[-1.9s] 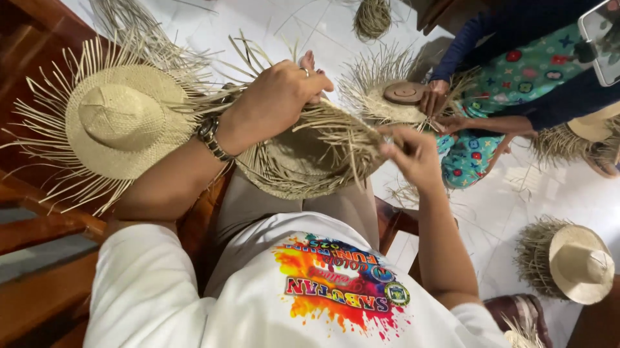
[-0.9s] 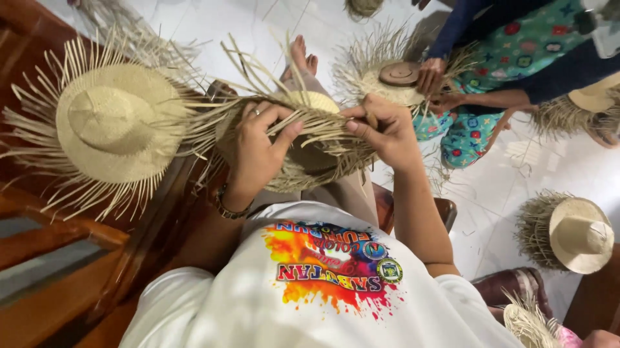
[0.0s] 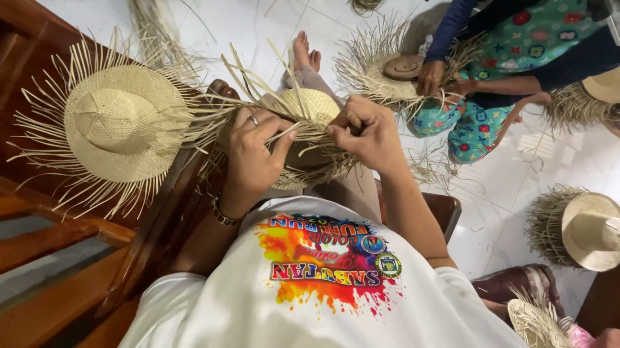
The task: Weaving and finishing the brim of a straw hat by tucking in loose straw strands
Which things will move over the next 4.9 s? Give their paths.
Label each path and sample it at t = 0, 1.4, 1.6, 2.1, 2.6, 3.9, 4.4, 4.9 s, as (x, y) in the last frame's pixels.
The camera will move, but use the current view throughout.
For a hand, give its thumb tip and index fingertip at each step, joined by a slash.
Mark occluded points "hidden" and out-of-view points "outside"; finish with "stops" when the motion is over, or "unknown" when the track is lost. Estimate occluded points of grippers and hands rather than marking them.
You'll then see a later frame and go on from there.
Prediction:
unfinished woven straw hat: (305, 135) (298, 145) (297, 145) (296, 149) (301, 147) (314, 80) (299, 90) (335, 139)
wooden-handled metal awl: (354, 120) (343, 139) (338, 138) (369, 129) (380, 128) (416, 123) (435, 114) hidden
left hand: (295, 130)/(292, 135) (291, 138)/(296, 130) (299, 127)/(293, 133) (283, 120)/(278, 127) (299, 122)/(300, 126) (210, 80)/(219, 93) (213, 107)/(209, 100) (319, 93)/(333, 100)
right hand: (324, 130)/(333, 132) (319, 137)/(316, 134) (317, 139)/(316, 131) (338, 130)/(348, 129) (352, 123)/(358, 127) (394, 113)/(409, 132) (410, 109)/(420, 124) (380, 114)/(385, 93)

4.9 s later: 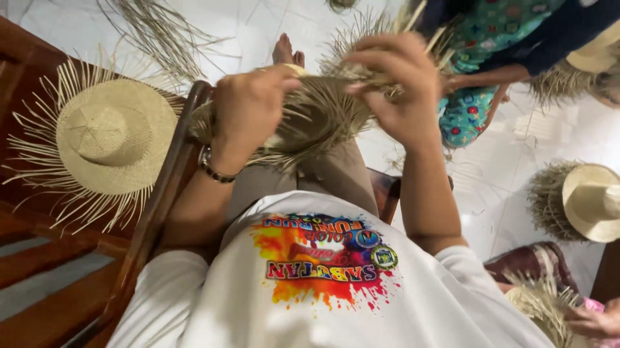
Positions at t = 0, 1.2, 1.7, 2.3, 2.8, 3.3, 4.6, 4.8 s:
unfinished woven straw hat: (305, 116) (300, 109) (299, 111) (311, 106) (372, 115) (301, 102) (302, 106) (307, 107)
wooden-handled metal awl: hidden (388, 115) (407, 114) (419, 118) hidden hidden (341, 144) (326, 141)
left hand: (286, 73)/(300, 80) (260, 51)/(266, 60) unknown
right hand: (343, 82)/(345, 62) (368, 118)/(381, 118) (379, 115)/(389, 124) (397, 115)/(399, 127) (456, 55)/(450, 64) (336, 44)/(311, 36) (298, 157)/(317, 144) (288, 163)/(306, 149)

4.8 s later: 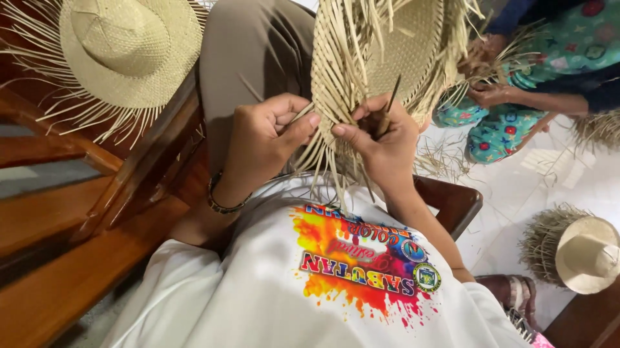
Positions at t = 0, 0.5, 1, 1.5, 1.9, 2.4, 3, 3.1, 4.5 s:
wooden-handled metal awl: (387, 114) (362, 118) (336, 121) stops
left hand: (313, 117)/(319, 118) (303, 114)/(306, 118) (308, 113)/(310, 117) (309, 113)/(312, 120) (308, 108)/(312, 121) stops
right hand: (333, 127)/(359, 116) (386, 143)/(371, 87) (364, 147)/(350, 133) (350, 146)/(343, 132) stops

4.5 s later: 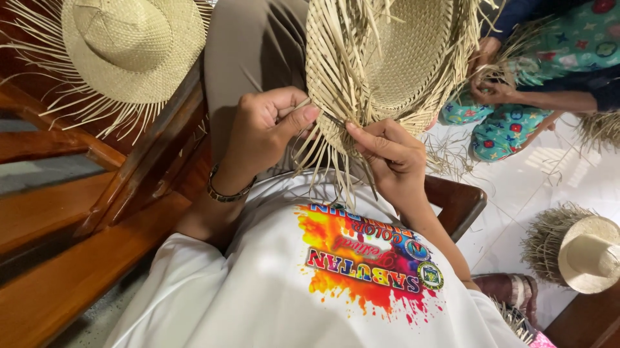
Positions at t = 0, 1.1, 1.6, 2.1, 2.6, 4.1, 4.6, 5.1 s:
unfinished woven straw hat: (389, 66) (387, 61) (388, 64) (389, 60) (388, 61) (408, 50) (406, 55) (409, 51)
wooden-handled metal awl: (335, 119) (328, 116) (330, 114) (330, 112) (328, 113) (338, 98) stops
left hand: (317, 107)/(315, 122) (308, 113)/(315, 119) (311, 110)/(316, 117) (312, 110)/(318, 114) (309, 106)/(318, 114) (296, 144)/(310, 154) (320, 94)/(321, 93) (322, 85)/(322, 85)
right hand: (356, 140)/(348, 129) (357, 140)/(341, 127) (361, 140)/(344, 126) (355, 137)/(343, 124) (349, 132)/(341, 123) (360, 124)/(358, 108) (355, 128)/(353, 113) (354, 126)/(351, 113)

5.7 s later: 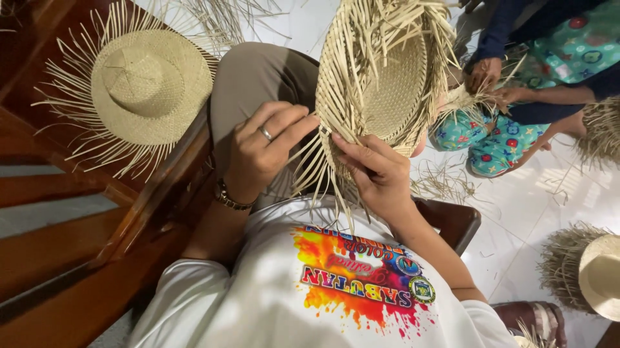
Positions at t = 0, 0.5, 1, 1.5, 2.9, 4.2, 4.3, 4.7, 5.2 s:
unfinished woven straw hat: (383, 82) (378, 81) (378, 83) (377, 83) (381, 82) (364, 82) (364, 83) (363, 84) (371, 88)
wooden-handled metal awl: (327, 132) (335, 145) (335, 144) (339, 145) (346, 163) (357, 173) (359, 161) (358, 171) (352, 146)
left hand: (309, 122)/(324, 114) (298, 110)/(298, 116) (306, 129)/(301, 126) (308, 139)/(302, 132) (309, 125)/(314, 122) (285, 118)/(290, 115) (289, 118)/(295, 116) (289, 130)/(291, 122) (295, 128)/(304, 133)
right hand: (342, 155)/(336, 139) (338, 153)/(341, 143) (336, 150)/(343, 142) (335, 149)/(345, 141) (345, 169)/(346, 164) (353, 183)/(345, 165) (357, 178)/(347, 162) (343, 170)/(351, 159) (321, 152)/(329, 149)

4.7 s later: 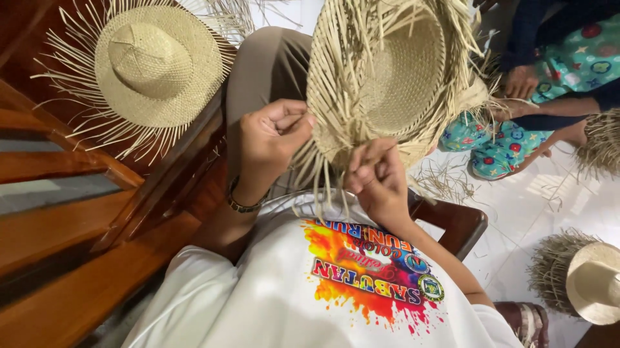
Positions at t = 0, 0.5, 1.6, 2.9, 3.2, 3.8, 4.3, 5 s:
unfinished woven straw hat: (389, 79) (397, 84) (396, 86) (399, 87) (400, 89) (398, 87) (399, 89) (392, 87)
wooden-handled metal awl: (376, 168) (371, 143) (380, 136) (346, 134) (346, 135) (345, 132) (341, 132) (339, 135)
left hand: (308, 122)/(310, 114) (316, 120)/(325, 127) (325, 132)/(331, 136) (329, 128)/(331, 129) (331, 129)/(331, 132) (324, 127)/(331, 130) (321, 121)/(331, 124) (319, 118)/(326, 127)
right hand: (360, 167)/(369, 155) (338, 146)/(346, 144) (352, 134)/(359, 136) (369, 154)/(359, 142) (362, 155)/(359, 144) (371, 152)/(355, 136) (364, 153)/(353, 140) (362, 148)/(347, 142)

